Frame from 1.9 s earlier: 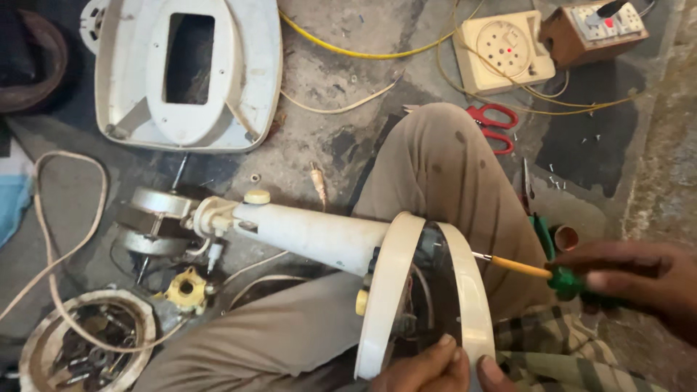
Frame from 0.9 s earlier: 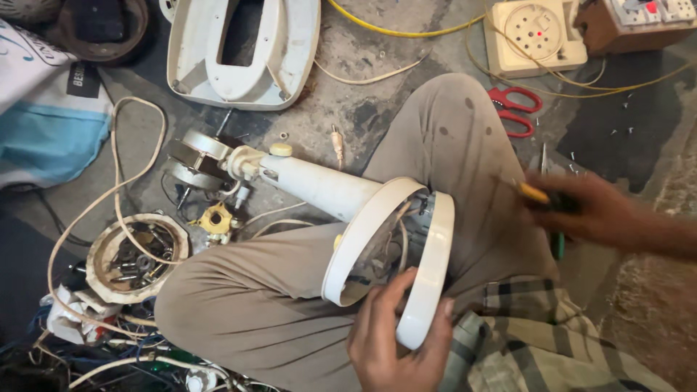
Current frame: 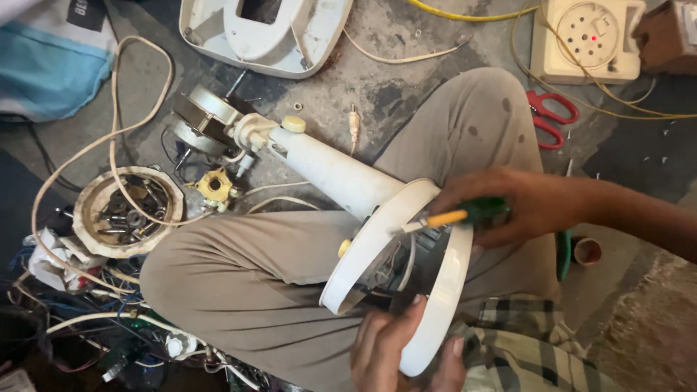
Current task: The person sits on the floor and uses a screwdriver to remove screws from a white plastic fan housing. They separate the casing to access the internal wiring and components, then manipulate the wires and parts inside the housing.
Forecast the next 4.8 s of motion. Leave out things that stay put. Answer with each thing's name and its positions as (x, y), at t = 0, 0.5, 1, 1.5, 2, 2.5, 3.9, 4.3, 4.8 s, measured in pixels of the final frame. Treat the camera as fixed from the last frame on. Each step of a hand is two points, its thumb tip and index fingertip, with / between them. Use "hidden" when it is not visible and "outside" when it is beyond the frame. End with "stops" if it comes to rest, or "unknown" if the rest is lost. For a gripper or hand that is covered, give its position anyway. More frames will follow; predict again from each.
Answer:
green and yellow screwdriver: (466, 216) (476, 197) (484, 196) (487, 189) (492, 186) (495, 180) (490, 180) (487, 183) (500, 242)
white fan stand housing with motor: (340, 179) (362, 181) (345, 169) (327, 175) (325, 170) (326, 162) (329, 164) (323, 169) (331, 189)
white oval fan base cover: (442, 292) (429, 282) (413, 262) (436, 262) (442, 261) (447, 257) (450, 263) (440, 265) (442, 297)
left hand: (451, 337)/(418, 304) (434, 324)/(406, 295) (422, 313)/(368, 293) (440, 321)/(398, 301) (436, 320)/(396, 303) (436, 317)/(396, 302) (424, 311)/(397, 302) (438, 321)/(398, 303) (420, 367)/(412, 332)
right hand: (480, 251)/(437, 220) (485, 239)/(457, 198) (472, 229)/(475, 179) (475, 218)/(466, 176) (480, 213)/(468, 176) (485, 205)/(473, 168) (481, 204)/(468, 170) (479, 209)/(466, 171) (484, 278)/(463, 227)

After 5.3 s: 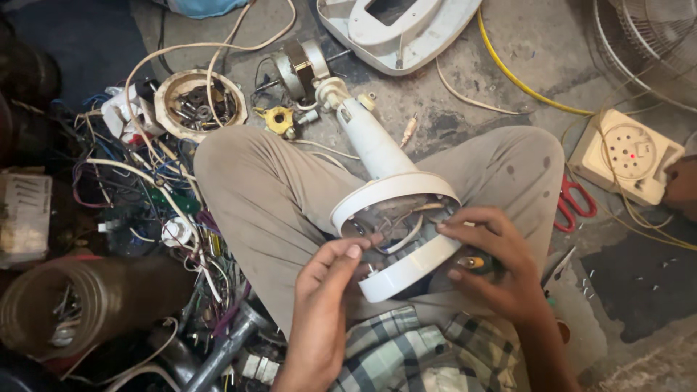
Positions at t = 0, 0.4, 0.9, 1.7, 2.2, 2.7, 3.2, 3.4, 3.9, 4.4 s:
green and yellow screwdriver: (477, 262) (478, 261) (477, 261) (473, 258) (469, 261) (470, 263) (459, 257) (463, 260) (457, 244) (490, 200)
white fan stand housing with motor: (376, 150) (377, 150) (375, 150) (378, 142) (377, 146) (382, 147) (373, 144) (381, 150) (365, 160) (367, 132)
white oval fan base cover: (412, 268) (411, 260) (407, 259) (400, 257) (393, 261) (391, 255) (379, 242) (389, 252) (385, 242) (440, 175)
left hand: (352, 253)/(365, 249) (364, 256)/(368, 243) (370, 251)/(373, 249) (361, 248)/(366, 237) (360, 247)/(364, 243) (342, 241)/(347, 239) (326, 221)/(317, 222) (335, 222)/(330, 219) (351, 268)/(321, 244) (421, 161)/(380, 139)
right hand: (448, 273)/(446, 229) (449, 268)/(447, 227) (448, 266)/(443, 224) (445, 264)/(441, 224) (441, 266)/(435, 227) (442, 269)/(440, 226) (444, 274)/(440, 226) (445, 273)/(444, 228) (430, 254)/(462, 224) (467, 205)/(469, 201)

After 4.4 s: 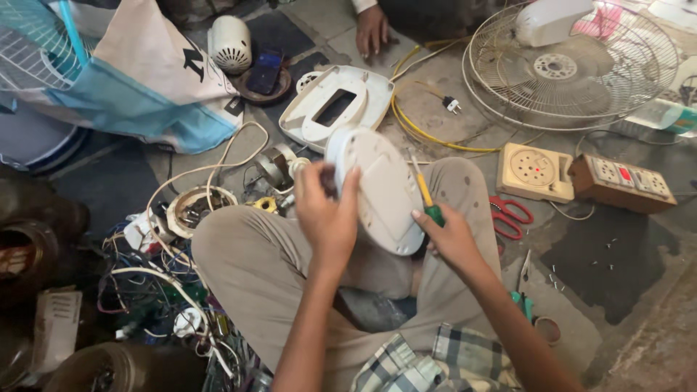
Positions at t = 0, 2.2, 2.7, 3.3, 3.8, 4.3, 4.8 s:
green and yellow screwdriver: (430, 208) hidden (480, 246) (503, 200) (456, 203) (436, 196) (447, 198)
white fan stand housing with motor: (327, 177) hidden (375, 174) (321, 146) (277, 147) (275, 137) (315, 164)
white oval fan base cover: (381, 192) hidden (406, 179) (372, 123) (323, 131) (325, 140) (370, 140)

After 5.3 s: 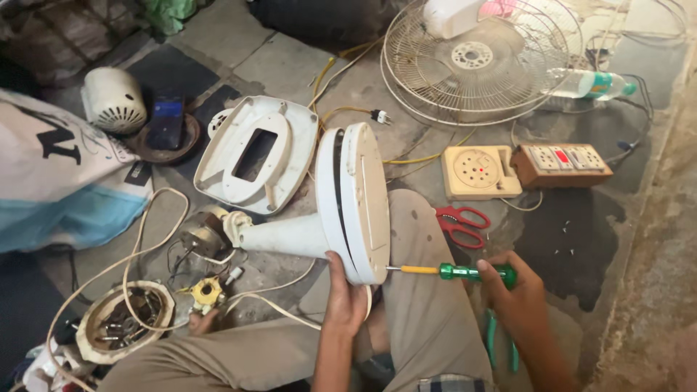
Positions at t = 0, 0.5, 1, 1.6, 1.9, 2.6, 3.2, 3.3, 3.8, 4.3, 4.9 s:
green and yellow screwdriver: (452, 271) (453, 272) (450, 265) (456, 260) (458, 260) (461, 269) (471, 263) (481, 264) (466, 258) (451, 252) (443, 244)
white fan stand housing with motor: (296, 236) (301, 233) (300, 231) (307, 227) stops
white oval fan base cover: (368, 203) (370, 200) (370, 196) (375, 189) (379, 189) (383, 192) stops
left hand: (328, 254)/(356, 235) (337, 250)/(358, 233) (339, 247)/(359, 234) (364, 253)/(368, 237) (366, 258)/(370, 245) (367, 264)/(372, 247) (367, 255)/(377, 241) (371, 259)/(378, 241) (383, 264)/(380, 239) (374, 256)/(380, 235) (377, 257)/(384, 236)
right hand: (480, 266)/(483, 271) (485, 272)/(485, 265) (485, 260)/(481, 256) (486, 266)/(485, 258) (482, 262)/(485, 243) (487, 279)/(486, 264) (507, 264)/(512, 256) (518, 275)/(523, 261) (497, 268)/(514, 258) (480, 248)/(485, 243) (467, 253)/(458, 234)

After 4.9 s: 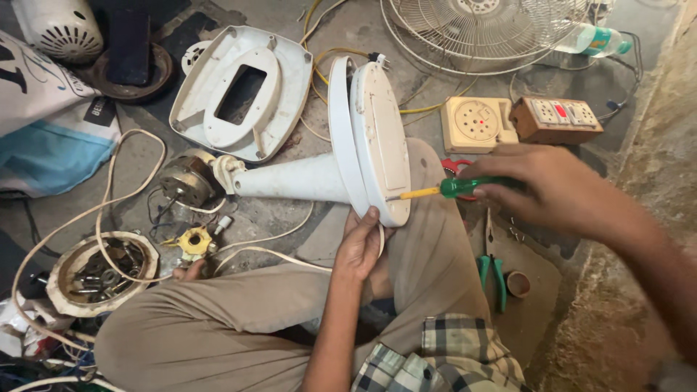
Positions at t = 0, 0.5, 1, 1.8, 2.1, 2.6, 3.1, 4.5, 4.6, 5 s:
green and yellow screwdriver: (453, 188) (454, 191) (466, 194) (449, 190) (460, 173) (461, 167) (462, 169) (444, 130) (431, 118) (486, 129)
white fan stand housing with motor: (301, 180) (306, 179) (310, 178) (312, 178) (311, 175) (306, 178) (308, 178) (290, 205) (293, 201) (286, 191)
white oval fan base cover: (382, 144) (390, 145) (395, 146) (395, 142) (398, 140) (392, 144) (390, 140) (390, 183) (385, 180) (372, 163)
left hand: (375, 208)/(377, 188) (384, 210)/(381, 187) (389, 211)/(384, 188) (389, 209)/(383, 185) (391, 202)/(390, 187) (382, 205)/(373, 184) (380, 202)/(374, 184) (343, 239)/(352, 221) (344, 239)/(350, 220) (331, 233)/(342, 209)
right hand: (480, 197)/(468, 179) (470, 204)/(458, 183) (476, 208)/(484, 196) (466, 198)/(457, 178) (589, 119)/(540, 134) (569, 115)/(527, 150) (580, 115)/(526, 135) (423, 121)/(412, 101) (407, 114)/(396, 94) (451, 97)/(466, 84)

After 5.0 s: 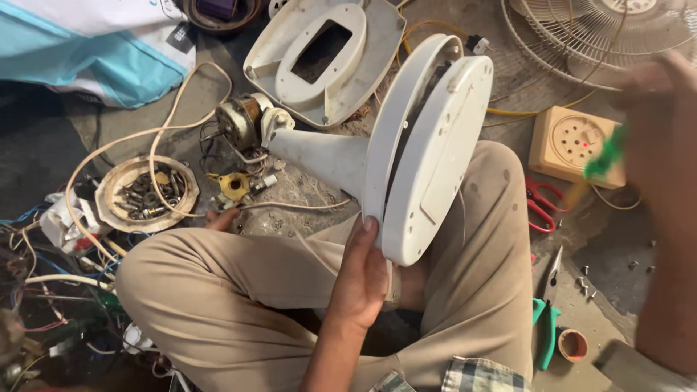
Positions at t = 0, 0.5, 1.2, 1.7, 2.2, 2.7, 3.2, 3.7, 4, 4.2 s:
green and yellow screwdriver: (599, 167) (575, 272) (550, 380) (566, 311) (523, 280) (511, 208) (507, 268) (439, 241) (403, 233) (440, 226)
white fan stand housing with motor: (335, 161) (349, 167) (365, 174) (355, 165) (311, 149) (230, 133) (244, 134) (250, 136) (259, 136) (275, 141)
white oval fan base cover: (441, 161) (456, 172) (472, 178) (462, 177) (406, 131) (319, 83) (344, 94) (351, 93) (365, 93) (382, 95)
left hand: (369, 222)/(388, 200) (410, 233)/(405, 216) (434, 250)/(446, 219) (418, 235)/(433, 206) (332, 203)/(366, 185) (256, 200)/(308, 161) (269, 213)/(326, 165) (274, 208)/(331, 165) (288, 206)/(342, 165) (301, 204)/(352, 169)
right hand: (567, 114)/(595, 103) (534, 255)/(533, 243) (510, 387)/(544, 333) (554, 343)/(541, 273) (509, 297)/(567, 260) (534, 264)/(542, 246) (509, 244)/(514, 224) (503, 242)/(485, 205) (466, 271)/(488, 209) (491, 251)/(548, 221)

